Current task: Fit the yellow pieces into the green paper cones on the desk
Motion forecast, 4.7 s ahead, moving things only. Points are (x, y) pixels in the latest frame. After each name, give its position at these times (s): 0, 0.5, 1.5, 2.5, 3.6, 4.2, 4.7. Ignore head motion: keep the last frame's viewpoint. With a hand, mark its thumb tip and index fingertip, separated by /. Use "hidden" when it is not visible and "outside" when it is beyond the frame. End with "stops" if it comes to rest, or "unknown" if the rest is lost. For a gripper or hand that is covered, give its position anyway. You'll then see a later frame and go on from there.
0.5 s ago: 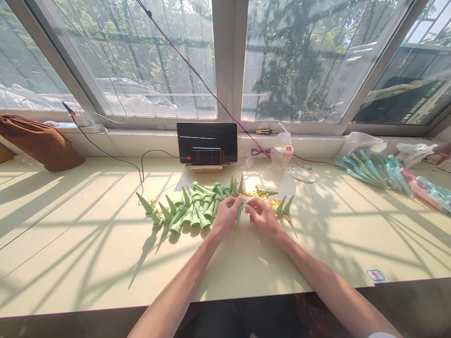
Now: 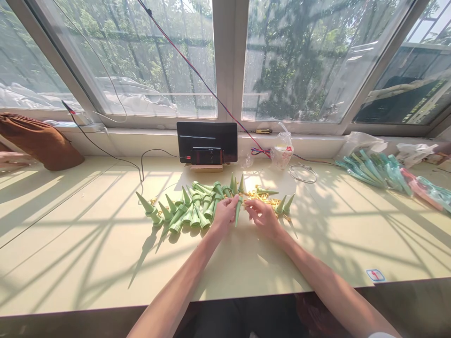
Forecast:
right hand: (247, 208)/(243, 206) (246, 209)/(243, 212) (248, 213)/(248, 214) (248, 213)/(250, 216) (247, 207)/(250, 215) (249, 205)/(253, 214) (245, 206)/(248, 210)

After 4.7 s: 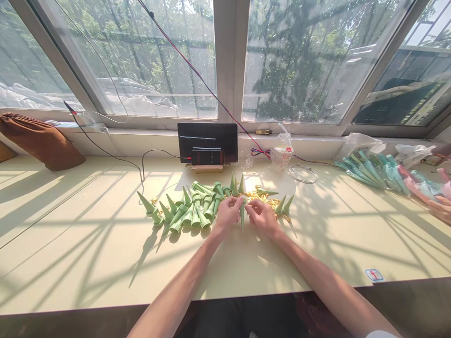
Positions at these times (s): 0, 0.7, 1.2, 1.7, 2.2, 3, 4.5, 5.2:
right hand: (245, 206)/(248, 211) (247, 207)/(244, 208) (248, 208)/(247, 211) (247, 209)/(247, 214) (245, 209)/(248, 216) (247, 207)/(251, 215) (245, 211)/(250, 221) (248, 208)/(250, 214)

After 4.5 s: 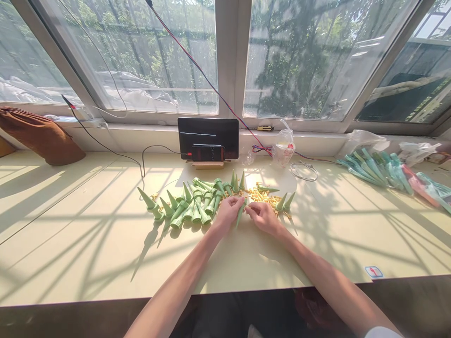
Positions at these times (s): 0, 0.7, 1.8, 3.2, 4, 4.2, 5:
right hand: (246, 208)/(250, 218) (249, 204)/(251, 210) (245, 205)/(251, 216) (244, 204)/(253, 216) (254, 200)/(250, 216) (256, 196)/(252, 212) (255, 195)/(255, 203)

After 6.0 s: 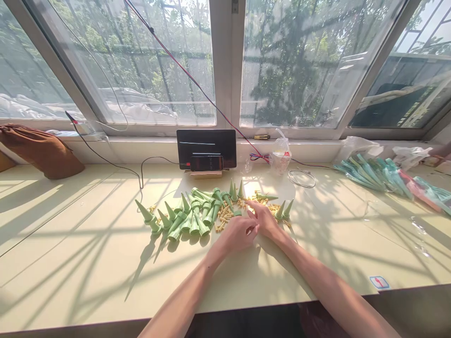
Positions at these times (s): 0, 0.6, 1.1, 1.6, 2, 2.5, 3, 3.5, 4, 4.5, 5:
green paper cone: (238, 213) (238, 213) (238, 213) (238, 213) (238, 213) (238, 213) (238, 213) (238, 213) (238, 213) (238, 213) (240, 226)
left hand: (255, 227)/(249, 236) (256, 228)/(252, 238) (255, 228)/(251, 238) (257, 225)/(249, 234) (244, 204)/(243, 213) (245, 206)/(244, 214) (245, 205)/(243, 216) (247, 206)/(246, 215) (244, 206)/(243, 215) (242, 211)/(240, 213) (243, 213)/(242, 212)
right hand: (249, 211)/(243, 202) (251, 212)/(243, 210) (251, 214)/(244, 213) (251, 209)/(248, 211) (252, 204)/(249, 206) (249, 207)/(248, 208) (254, 202)/(254, 209) (251, 204)/(252, 212) (248, 206)/(250, 213) (252, 202)/(254, 210) (250, 205)/(250, 210)

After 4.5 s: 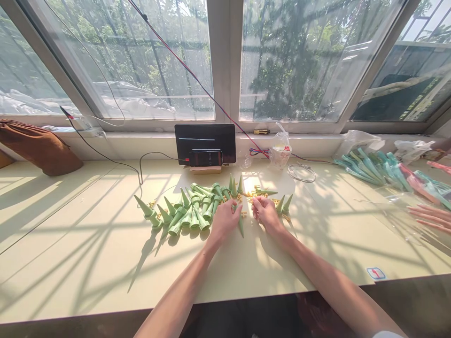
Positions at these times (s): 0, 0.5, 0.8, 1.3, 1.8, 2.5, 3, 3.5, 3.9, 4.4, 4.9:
green paper cone: (241, 223) (240, 220) (237, 213) (238, 209) stops
left hand: (241, 206)/(239, 208) (242, 207)/(241, 207) (240, 203)/(241, 202) (240, 198)/(238, 198) (244, 201)/(238, 197) (247, 202)/(241, 195) (248, 203)/(243, 197) stops
right hand: (252, 197)/(253, 204) (249, 200)/(250, 204) (251, 199)/(251, 202) (250, 200)/(251, 201) (249, 201)/(251, 202) (248, 200)/(249, 202) (248, 201)/(248, 202) (248, 202)/(247, 203) (247, 203)/(247, 202) stops

